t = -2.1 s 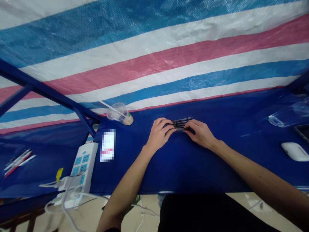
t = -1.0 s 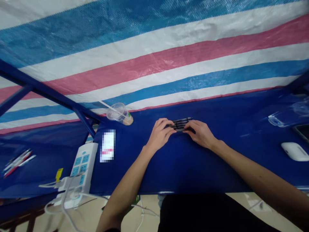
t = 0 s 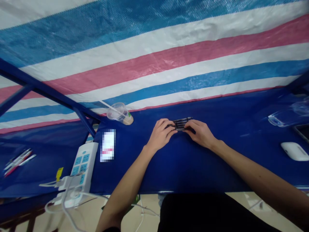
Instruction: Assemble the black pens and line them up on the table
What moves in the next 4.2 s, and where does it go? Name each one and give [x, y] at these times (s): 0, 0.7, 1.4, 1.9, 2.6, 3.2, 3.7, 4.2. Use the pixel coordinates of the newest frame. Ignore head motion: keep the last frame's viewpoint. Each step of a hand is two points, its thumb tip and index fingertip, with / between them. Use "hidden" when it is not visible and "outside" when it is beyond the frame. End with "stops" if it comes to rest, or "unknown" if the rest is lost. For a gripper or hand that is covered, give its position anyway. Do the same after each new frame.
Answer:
black pen: [180, 130] [180, 130] [184, 120] [183, 120] [177, 114] [178, 118] stops
left hand: [177, 131]/[176, 130] [177, 132]/[176, 131] [170, 125]/[170, 124] [172, 126]/[172, 125] [166, 117]/[168, 115] [167, 120]/[170, 119] [177, 133]/[175, 115] [177, 130]/[175, 119]
right hand: [185, 130]/[185, 130] [184, 130]/[186, 131] [199, 110]/[187, 117] [200, 111]/[194, 120] [188, 112]/[188, 113] [188, 113]/[187, 116] [182, 129]/[179, 117] [182, 128]/[178, 119]

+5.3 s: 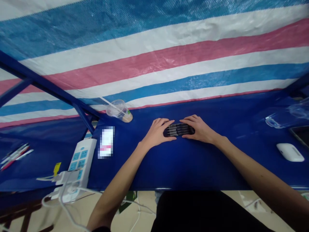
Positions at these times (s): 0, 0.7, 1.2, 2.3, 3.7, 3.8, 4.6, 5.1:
left hand: [176, 139]/[175, 121] [174, 138]/[175, 124] [176, 138]/[175, 137] [176, 135]/[174, 136] [174, 133]/[173, 132] [175, 135]/[174, 132] [176, 136]/[173, 137] [175, 135]/[173, 138]
right hand: [183, 135]/[179, 121] [183, 135]/[179, 122] [184, 135]/[185, 134] [184, 135]/[181, 137] [184, 133]/[180, 130] [184, 134]/[180, 131] [183, 135]/[180, 134] [183, 137]/[180, 135]

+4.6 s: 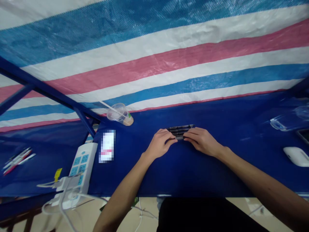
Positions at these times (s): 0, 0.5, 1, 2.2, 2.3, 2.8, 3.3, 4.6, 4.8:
left hand: [178, 140]/[175, 141] [177, 139]/[174, 142] [176, 139]/[171, 145] [175, 137]/[167, 146] [175, 137]/[167, 146] [174, 135]/[170, 144] [175, 139]/[174, 137] [175, 138]/[175, 137] [177, 140]/[176, 134]

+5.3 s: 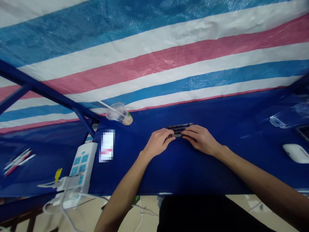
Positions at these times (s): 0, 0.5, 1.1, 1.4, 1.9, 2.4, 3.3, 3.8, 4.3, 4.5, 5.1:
black pen: [178, 135] [178, 135] [178, 135] [178, 135] [178, 135] [176, 130] [175, 127] [178, 135] stops
left hand: [175, 137]/[175, 136] [174, 137]/[176, 135] [176, 138]/[175, 132] [176, 139]/[175, 133] [176, 138]/[175, 135] [171, 134]/[173, 135] [164, 129]/[165, 127] [172, 135]/[173, 132] [176, 137]/[176, 136] [177, 138]/[177, 136] [175, 136]/[175, 135]
right hand: [185, 137]/[180, 135] [185, 137]/[180, 135] [185, 137]/[181, 135] [185, 137]/[181, 135] [186, 136]/[182, 135] [188, 134]/[180, 131] [192, 128]/[186, 126] [187, 134]/[183, 131] [186, 136]/[182, 134] stops

